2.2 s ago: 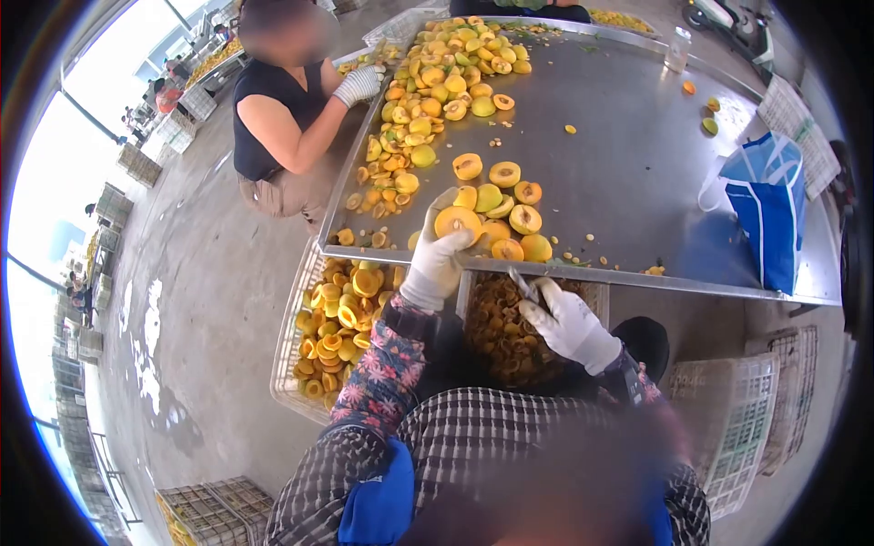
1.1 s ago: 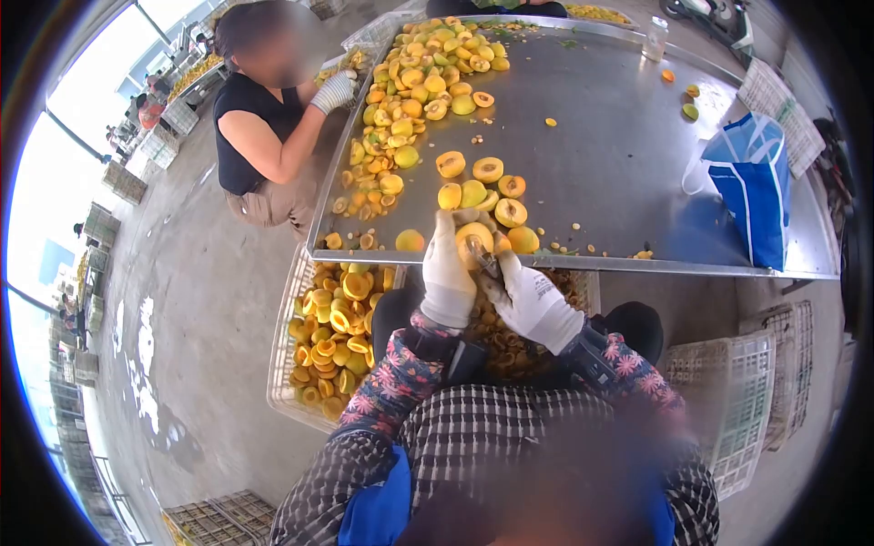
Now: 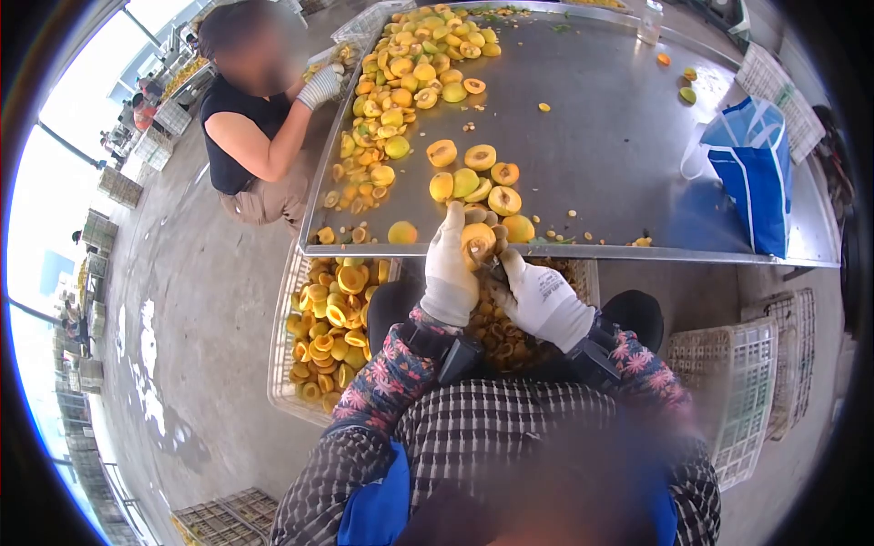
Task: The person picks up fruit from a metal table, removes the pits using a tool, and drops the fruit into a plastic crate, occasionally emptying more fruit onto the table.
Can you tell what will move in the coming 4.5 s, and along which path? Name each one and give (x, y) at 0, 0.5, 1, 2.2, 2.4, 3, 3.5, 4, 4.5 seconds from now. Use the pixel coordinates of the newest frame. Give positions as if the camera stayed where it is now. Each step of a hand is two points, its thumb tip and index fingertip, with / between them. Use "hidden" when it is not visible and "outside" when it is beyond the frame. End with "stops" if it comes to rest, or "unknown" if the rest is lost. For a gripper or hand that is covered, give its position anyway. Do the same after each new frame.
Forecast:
metal pitting tool: (492, 268) (491, 271) (503, 273) (524, 316) (527, 306) (478, 244) (489, 248) (494, 215) (510, 227)
yellow peach half: (478, 242) (479, 246) (493, 252) hidden hidden hidden hidden hidden hidden
yellow peach half: (403, 233) (403, 233) (403, 233) (402, 228) (403, 221) (463, 225) (469, 224) (477, 218) (482, 232)
left hand: (450, 209)/(477, 212) (448, 208)/(483, 223) (484, 210)/(504, 233) (415, 227)/(398, 212) (404, 205)/(405, 204) (423, 202)/(463, 199) (439, 200)/(468, 192) (456, 210)/(485, 195) (460, 212)/(483, 207)
right hand: (499, 287)/(501, 253) (493, 291)/(494, 264) (501, 291)/(493, 292) (531, 330)/(526, 304) (532, 321)/(530, 295) (485, 266)/(491, 232) (489, 262)/(498, 241) (480, 244)/(497, 221) (506, 258)/(505, 248)

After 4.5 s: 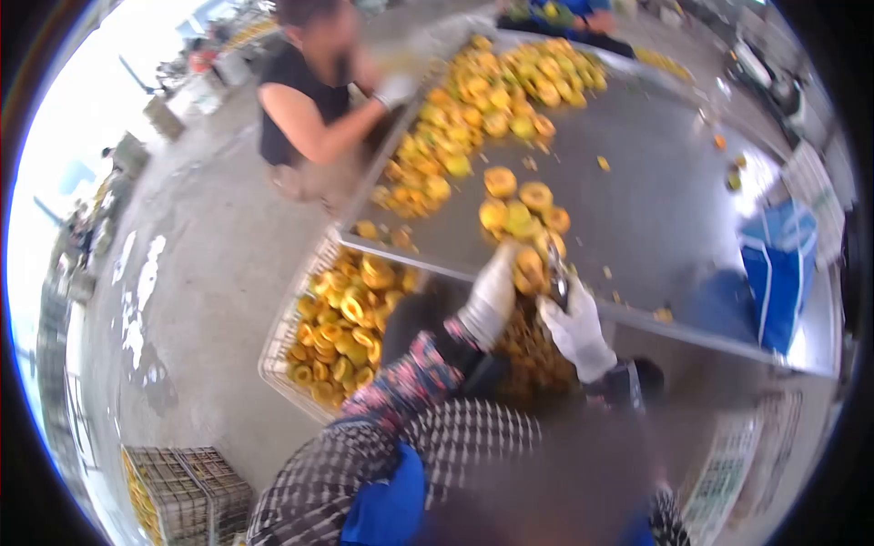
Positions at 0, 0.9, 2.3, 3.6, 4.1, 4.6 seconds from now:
metal pitting tool: (557, 273) (535, 303) (522, 304) (519, 320) (519, 326) (528, 333)
yellow peach half: (530, 270) (526, 283) (523, 286) (513, 300) (518, 305) (522, 311)
left hand: (515, 246)/(535, 247) (509, 244)/(534, 260) (483, 244)/(515, 260) (500, 236)/(519, 285) (505, 237)/(525, 288) (516, 247)/(522, 285)
right hand: (546, 301)/(547, 291) (536, 319)/(546, 297) (518, 319)/(530, 303) (517, 335)/(526, 306) (512, 335)/(510, 328) (540, 338)/(525, 357)

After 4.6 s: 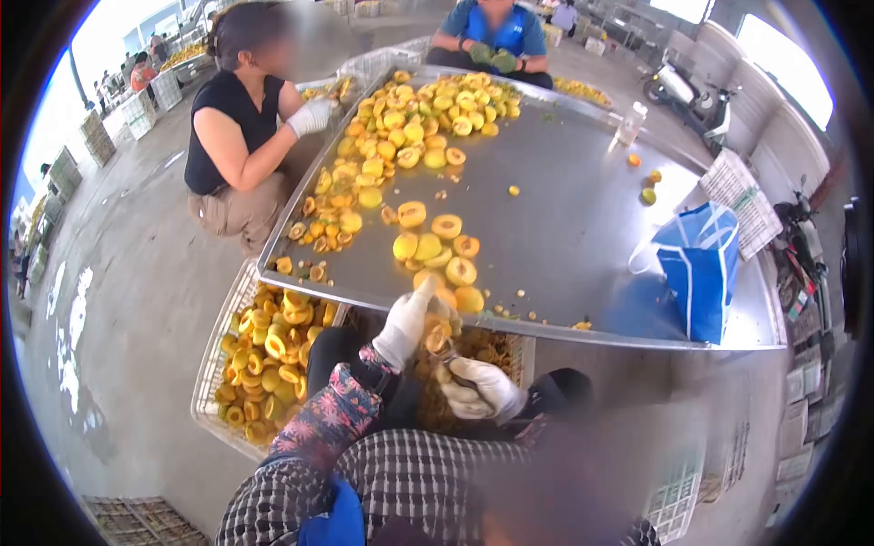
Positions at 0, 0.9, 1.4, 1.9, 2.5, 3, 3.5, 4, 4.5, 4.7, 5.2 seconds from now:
metal pitting tool: (445, 355) (471, 374) (462, 328) (457, 336) (472, 342) (470, 395) (478, 394) (474, 339) (470, 330) (474, 339) (471, 367)
yellow peach half: (444, 298) (444, 282) (449, 308) (451, 314) (468, 321) (407, 310) hidden hidden hidden hidden hidden
yellow peach half: (427, 281) (427, 281) (427, 281) (427, 281) (427, 281) (427, 281) (437, 281) (430, 279) (446, 299) (445, 303) (430, 301)
left hand: (427, 275)/(436, 311) (447, 277)/(446, 270) (443, 274)/(467, 276) (438, 277)/(459, 288) (452, 280)/(475, 298) (409, 299)/(411, 302) (449, 295)/(434, 260) (414, 251)/(437, 250) (435, 273)/(460, 271) (430, 273)/(459, 273) (410, 270)/(438, 275)
right hand: (458, 359)/(446, 378) (472, 390)/(476, 377) (461, 346)/(469, 324) (454, 355)/(465, 330) (480, 347)/(462, 363) (474, 409)/(476, 403) (478, 409)/(481, 382) (475, 359)/(480, 340) (463, 342)/(475, 321) (472, 355)/(483, 328) (474, 382)/(478, 354)

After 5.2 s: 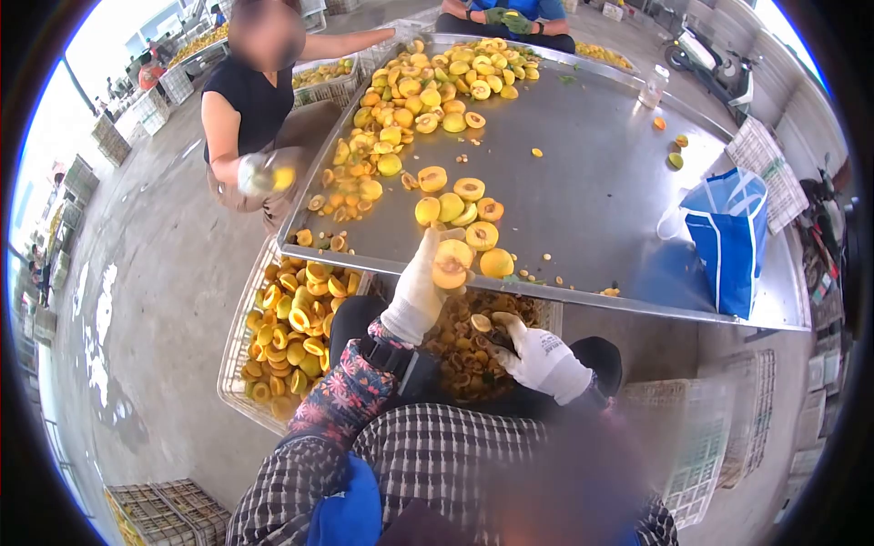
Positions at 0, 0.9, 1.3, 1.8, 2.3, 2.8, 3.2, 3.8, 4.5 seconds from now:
metal pitting tool: (494, 333) (486, 304) (491, 303) (481, 311) (484, 313) (481, 318) (483, 334) (476, 364) hidden
yellow peach half: (451, 265) (476, 283) (480, 279) (475, 291) (479, 298) (482, 300) (470, 303) hidden hidden
yellow peach half: (427, 210) (427, 210) (427, 210) (427, 210) (427, 210) (427, 210) (427, 210) (427, 210) (403, 209)
left hand: (429, 233)/(458, 237) (457, 250)/(484, 262) (458, 255)/(486, 253) (434, 240)/(484, 265) (461, 239)/(482, 281) (464, 247)/(487, 279) (467, 259)/(480, 288) (321, 241)/(317, 234) (390, 198)/(403, 188)
right hand: (497, 349)/(501, 320) (489, 328)/(498, 307) (488, 322)/(494, 299) (480, 328)/(479, 309) (482, 321)/(463, 329) (481, 330)/(465, 339) (482, 353)/(470, 370) (479, 379)/(484, 365) (477, 377)/(482, 377)

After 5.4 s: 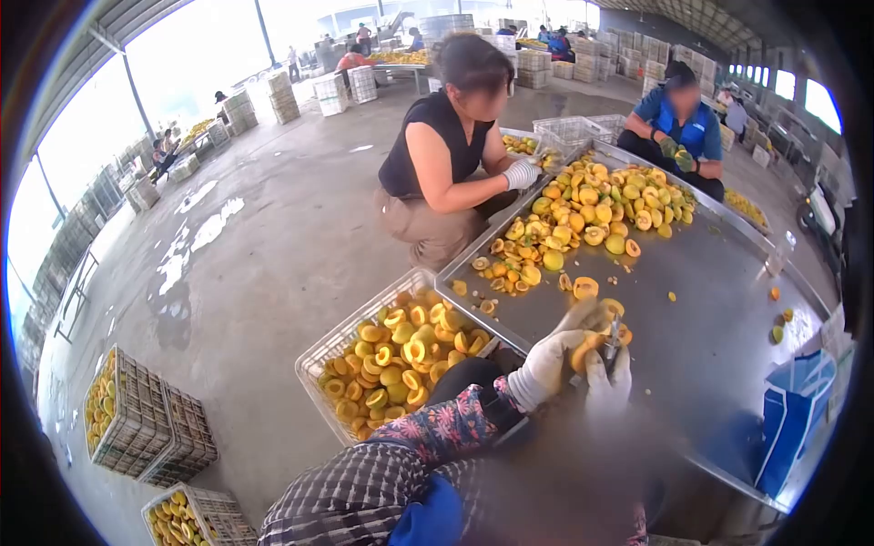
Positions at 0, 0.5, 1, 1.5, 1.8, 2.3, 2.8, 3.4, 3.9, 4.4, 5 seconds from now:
metal pitting tool: (613, 341) (592, 356) (602, 353) (622, 371) (621, 372) (618, 384) (597, 396) (576, 407) (583, 403) (585, 405) (585, 413)
yellow peach half: (587, 352) (573, 368) (584, 357) (598, 371) (590, 383) (598, 378) (591, 384) (581, 389) (594, 384) (595, 390) (592, 401)
left hand: (580, 333)/(595, 301) (570, 332)/(585, 343) (573, 323)/(592, 323) (590, 342)/(605, 332) (591, 355)/(604, 349) (596, 352)/(610, 349) (593, 368)/(600, 358) (581, 385)/(591, 373) (586, 359)/(597, 363) (575, 348)/(600, 373) (591, 353)/(594, 386)
right hand: (594, 355)/(600, 347) (583, 374)/(595, 352) (593, 370)/(607, 348) (599, 382)/(619, 368) (603, 388)/(616, 367) (603, 402)/(618, 383) (590, 421)/(604, 400) (569, 420)/(583, 405) (575, 417)/(585, 407) (579, 421)/(585, 411) (582, 423)/(566, 433)

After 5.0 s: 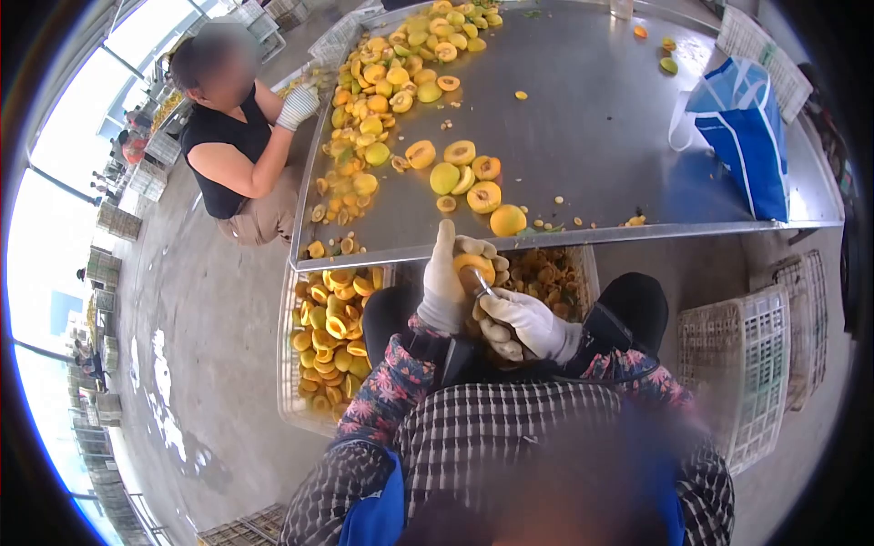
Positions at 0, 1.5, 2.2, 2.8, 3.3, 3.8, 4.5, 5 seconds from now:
metal pitting tool: (482, 284) (522, 330) (514, 287) (481, 251) (485, 264) (482, 265) (479, 266) (516, 322)
yellow peach half: (483, 197) (483, 197) (451, 200) (460, 230) (462, 247) (468, 247) (458, 246) (392, 266)
left hand: (441, 221)/(472, 249) (369, 235)/(357, 216) (466, 198)/(474, 178) (423, 201)/(457, 197) (422, 207)/(469, 213) (458, 212)/(480, 231) (437, 205)/(466, 223) (392, 239)/(403, 247)
right hand: (486, 297)/(481, 317) (529, 345)/(525, 323) (520, 310)/(519, 282) (490, 267)/(494, 249) (492, 286)/(494, 253) (485, 288)/(486, 258) (474, 284)/(474, 288) (521, 336)/(521, 327)

